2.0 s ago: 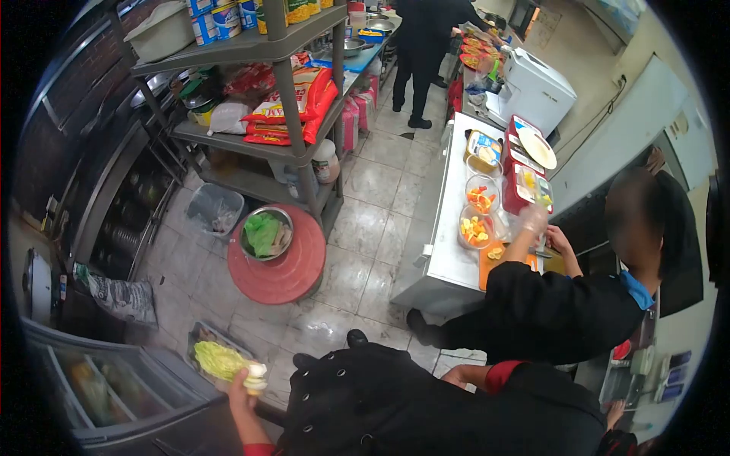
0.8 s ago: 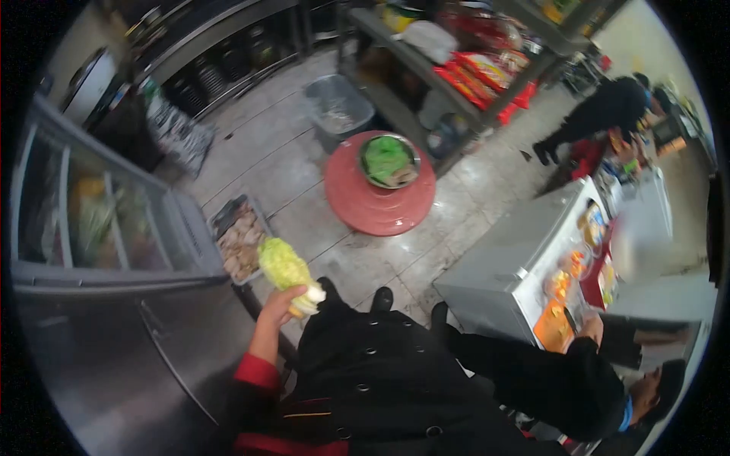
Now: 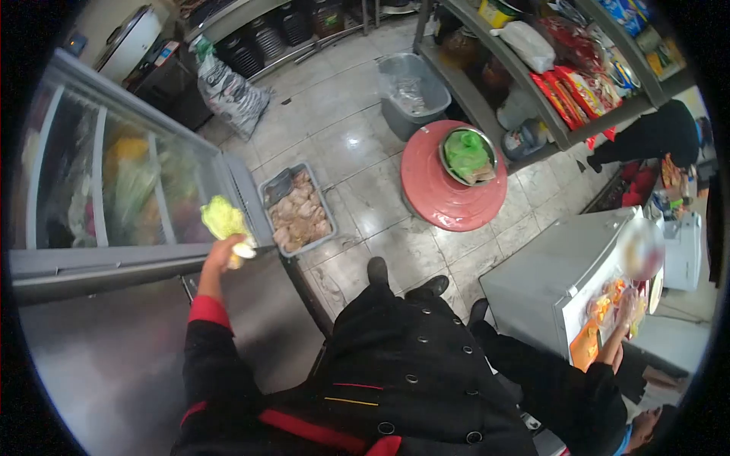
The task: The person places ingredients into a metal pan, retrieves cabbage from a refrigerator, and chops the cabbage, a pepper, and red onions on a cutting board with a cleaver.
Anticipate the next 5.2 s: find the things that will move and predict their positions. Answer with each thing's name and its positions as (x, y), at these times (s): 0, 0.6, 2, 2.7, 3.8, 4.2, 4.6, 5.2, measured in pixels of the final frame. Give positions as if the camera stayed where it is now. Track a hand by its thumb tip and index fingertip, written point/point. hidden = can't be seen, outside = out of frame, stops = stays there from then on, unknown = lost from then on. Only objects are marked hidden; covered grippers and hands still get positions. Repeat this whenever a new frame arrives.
pale green napa cabbage leaves: (226, 223) (340, 205) (630, 155) (637, 125) (618, 60) (617, 60) (624, 59) (647, 106)
large yellow ginger piece: (235, 261) (333, 247) (625, 170) (634, 135) (626, 64) (624, 60) (628, 69) (635, 68)
clear plastic wrapper: hidden hidden hidden hidden (625, 63) (624, 61) (626, 63) (645, 106)
left hand: (241, 234)/(244, 233) (353, 220)/(352, 220) (634, 168)/(630, 167) (640, 133)/(636, 134) (624, 68)/(618, 65) (623, 64)/(616, 59) (629, 65)/(623, 60) (645, 103)/(641, 103)
right hand: (454, 365)/(450, 361) (491, 328)/(485, 320) (604, 195)/(600, 194) (638, 146)/(631, 145) (625, 59)/(621, 57) (622, 54)/(617, 53) (621, 54)/(619, 57) (631, 62)/(633, 66)

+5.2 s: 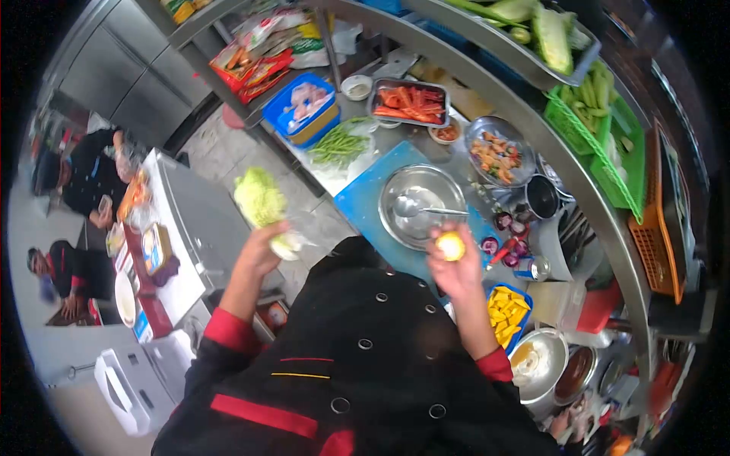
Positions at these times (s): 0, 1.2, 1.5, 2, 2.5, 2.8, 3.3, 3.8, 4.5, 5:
pale green napa cabbage leaves: (263, 204) (209, 259) (235, 298) (288, 305) (300, 327) (308, 342) (275, 311) (278, 231) (340, 189) (339, 180)
large yellow ginger piece: (451, 245) (345, 284) (338, 282) hidden hidden hidden hidden (315, 258) hidden hidden
small yellow ginger piece: hidden hidden (279, 287) (279, 287) (279, 287) (282, 289) (296, 281) hidden hidden hidden
clear plastic wrapper: (297, 241) (241, 266) (333, 283) (309, 308) (292, 325) (303, 333) hidden hidden hidden hidden
left hand: (290, 223)/(293, 213) (228, 263)/(224, 257) (249, 303)/(243, 298) (292, 311)/(289, 309) (302, 327)/(296, 328) (299, 342)/(302, 341) (280, 310)/(277, 310) (283, 237)/(283, 231) (349, 199)/(351, 192) (342, 191)/(341, 180)
right hand: (462, 224)/(444, 227) (340, 274)/(337, 278) (327, 278)/(328, 276) (330, 281)/(329, 280) (300, 286)/(292, 284) (288, 294)/(284, 292) (296, 289)/(298, 286) (318, 263)/(318, 247) (538, 178)/(546, 174) (546, 187)/(553, 182)

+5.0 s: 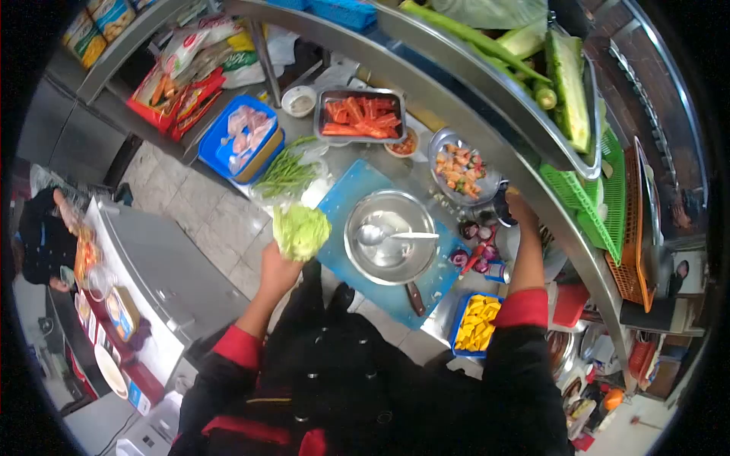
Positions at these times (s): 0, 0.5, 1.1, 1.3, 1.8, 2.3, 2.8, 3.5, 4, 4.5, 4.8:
pale green napa cabbage leaves: (301, 231) (305, 215) (299, 203) (301, 194) (300, 197) (300, 196) (304, 193) (318, 144) (339, 142) (341, 140) (349, 139)
large yellow ginger piece: hidden (515, 149) (454, 91) (459, 94) (470, 107) (496, 82) (472, 88) hidden hidden hidden hidden
left hand: (307, 244)/(303, 230) (303, 226)/(301, 217) (294, 214)/(295, 201) (294, 208)/(297, 195) (291, 210)/(295, 197) (292, 207)/(296, 193) (298, 207)/(301, 192) (326, 163)/(331, 164) (334, 155)/(365, 156) (334, 163)/(373, 157) (336, 155)/(367, 153)
right hand: (510, 189)/(517, 183) (527, 137)/(519, 131) (451, 78)/(453, 77) (456, 85)/(456, 83) (466, 93)/(476, 90) (489, 78)/(500, 79) (482, 68)/(491, 79) (399, 157)/(403, 151) (349, 179)/(350, 182) (351, 170)/(352, 168) (359, 172)/(360, 168)

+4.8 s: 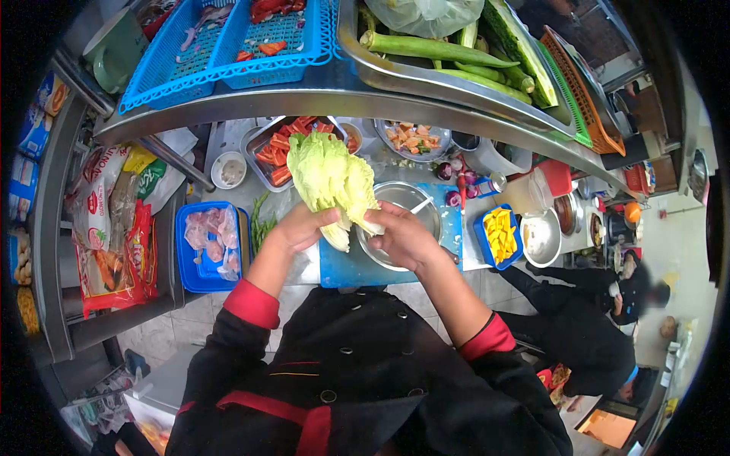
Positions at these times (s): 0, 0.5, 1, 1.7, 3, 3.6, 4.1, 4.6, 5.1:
pale green napa cabbage leaves: (332, 185) (339, 181) (340, 183) (347, 246) (386, 281) (410, 266) (410, 250) (414, 252) (424, 247)
cleaver with wooden handle: (443, 252) (443, 252) (443, 252) hidden (451, 233) (463, 224) (460, 243) (439, 234) (444, 224)
left hand: (337, 209)/(351, 183) (346, 206)/(361, 180) (364, 208)/(376, 178) (381, 254)/(374, 231) (403, 273)/(389, 262) (424, 259)/(412, 245) (423, 244)/(415, 234) (427, 241)/(419, 235) (429, 258)/(407, 232)
right hand: (366, 208)/(359, 202) (369, 216)/(363, 205) (364, 221)/(360, 211) (385, 235)/(386, 217) (467, 257)/(466, 246) (475, 256)/(475, 242) (480, 271)/(478, 259) (460, 262)/(455, 250) (464, 248)/(462, 235)

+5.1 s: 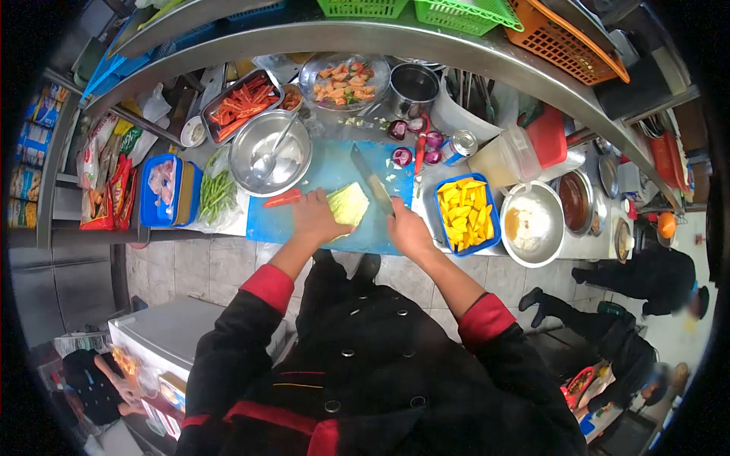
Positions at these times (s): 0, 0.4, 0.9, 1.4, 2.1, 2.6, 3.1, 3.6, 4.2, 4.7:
pale green napa cabbage leaves: (342, 209) (343, 211) (336, 220) (308, 244) (315, 237) (363, 197) (362, 198) (332, 222) (498, 242) (563, 274)
cleaver with wooden handle: (374, 185) (358, 210) (347, 196) (367, 165) (372, 173) stops
round steel plate: hidden hidden hidden hidden hidden (674, 111) (674, 111) (678, 118) (570, 256) (525, 251)
left hand: (347, 221)/(321, 189) (340, 224)/(322, 200) (335, 225)/(323, 208) (314, 246)/(312, 230) (324, 237)/(319, 215) (359, 185)/(377, 179) (359, 184)/(382, 173) (326, 209)/(344, 188) (503, 261)/(518, 212) (545, 293)/(581, 243)
right hand: (392, 216)/(394, 200) (384, 241)/(386, 223) (367, 224)/(372, 212) (382, 197)/(376, 183) (349, 204)/(342, 192) (387, 208)/(393, 172) (689, 161)/(692, 165) unknown

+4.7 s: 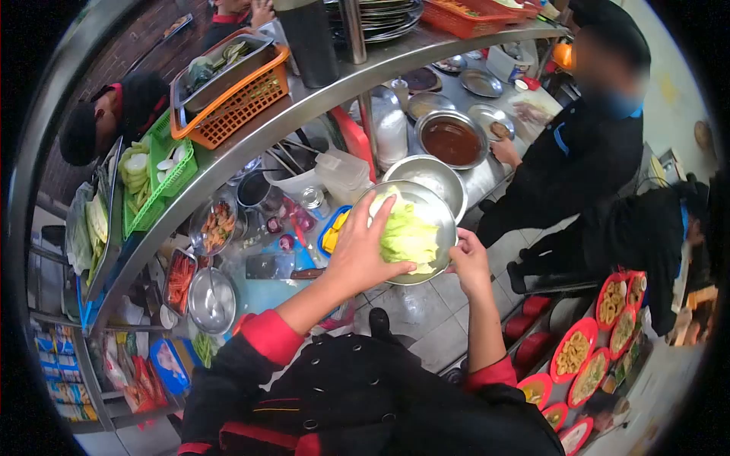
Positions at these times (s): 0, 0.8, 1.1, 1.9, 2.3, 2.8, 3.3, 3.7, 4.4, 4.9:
pale green napa cabbage leaves: (406, 235) (245, 224) hidden hidden hidden hidden hidden hidden hidden hidden
steel mixing bowl: (211, 301) (211, 301) (211, 301) (211, 301) (211, 301) (207, 332) (201, 354) (212, 356) (278, 256) (305, 157)
metal spoon: (213, 300) (213, 300) (213, 300) (213, 300) (213, 300) (208, 329) (200, 351) (211, 353) (269, 256) hidden
cleaver with wooden handle: (279, 269) (279, 269) (279, 269) (279, 269) (265, 267) (259, 300) (236, 285) stops
round steel plate: (408, 231) (248, 221) (220, 223) hidden hidden hidden hidden hidden hidden hidden
white cabbage scraps: (282, 279) (282, 279) (282, 279) (282, 279) (282, 279) (282, 279) (281, 265) (292, 278) (319, 303) (314, 301)
left hand: (408, 263)/(394, 197) (280, 358)/(273, 349) (272, 387)/(266, 381) (232, 344)/(225, 333) (219, 332)/(224, 335) (200, 357)/(203, 352) (198, 381)/(199, 377) (211, 386)/(213, 383) (247, 288)/(252, 286) (263, 174)/(271, 179)
right hand: (448, 247)/(450, 230) (280, 214)/(283, 199) (224, 184)/(222, 172) (255, 223)/(253, 218) (284, 278)/(276, 265) (274, 319)/(270, 309) (267, 269)/(268, 252) (287, 288)/(280, 283) (306, 292)/(305, 292) (304, 283)/(305, 291)

